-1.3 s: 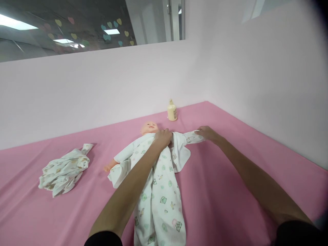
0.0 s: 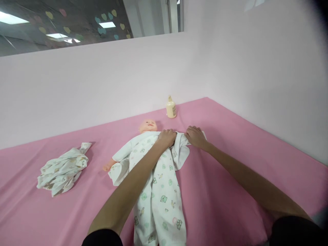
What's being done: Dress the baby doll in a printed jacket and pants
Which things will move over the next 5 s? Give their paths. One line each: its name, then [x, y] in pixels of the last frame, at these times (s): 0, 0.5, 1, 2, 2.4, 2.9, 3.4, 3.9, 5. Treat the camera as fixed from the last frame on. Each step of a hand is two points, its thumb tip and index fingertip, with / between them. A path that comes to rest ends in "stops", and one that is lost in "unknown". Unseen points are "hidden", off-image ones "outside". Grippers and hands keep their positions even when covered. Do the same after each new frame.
white baby jacket with green print: [181, 148] [183, 147] [183, 148] [184, 149] [184, 150] [184, 151] [185, 151] stops
left hand: [172, 137]/[174, 136] [170, 139]/[171, 137] [175, 140]/[177, 137] [178, 139]/[178, 136] [180, 139]/[181, 136] [181, 138]/[182, 139] [182, 140]/[184, 140] [183, 140]/[185, 140] [184, 142]/[182, 139]
right hand: [186, 133]/[187, 137] [198, 135]/[198, 138] [191, 134]/[191, 137] [194, 134]/[195, 139] [194, 136]/[195, 140] [194, 137]/[195, 140] [195, 138]/[195, 141] [190, 137]/[191, 141] [197, 142]/[202, 143]

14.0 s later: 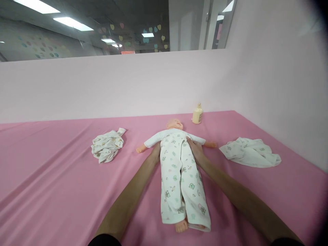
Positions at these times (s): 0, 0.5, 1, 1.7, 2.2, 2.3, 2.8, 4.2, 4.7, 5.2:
white baby pants with green print: [182, 179] [182, 180] [182, 182] [183, 186] [183, 189] [183, 189] [184, 192] [185, 198] [185, 203] [186, 206]

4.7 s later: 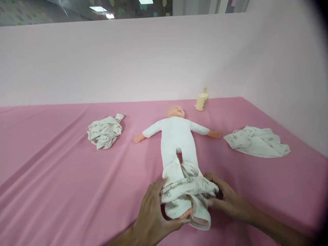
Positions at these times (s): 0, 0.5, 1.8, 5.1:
white baby pants with green print: [187, 192] [187, 195] [192, 234] hidden
left hand: [183, 214]/[164, 179] [178, 214]/[169, 185] [172, 236]/outside unknown
right hand: [204, 203]/[203, 190] [198, 222]/[201, 186] [208, 234]/[216, 240] unknown

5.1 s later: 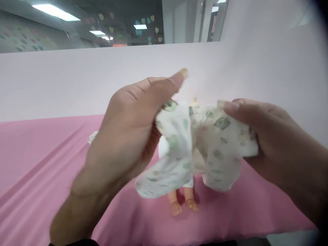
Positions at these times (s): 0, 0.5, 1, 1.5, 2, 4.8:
white baby pants with green print: [197, 146] [232, 136] [207, 147] [248, 142] [253, 149] [251, 154]
left hand: [188, 78]/[180, 106] [237, 159]/[221, 126] [211, 133]/[208, 132] [179, 122]/[181, 117] [172, 124]/[172, 125] unknown

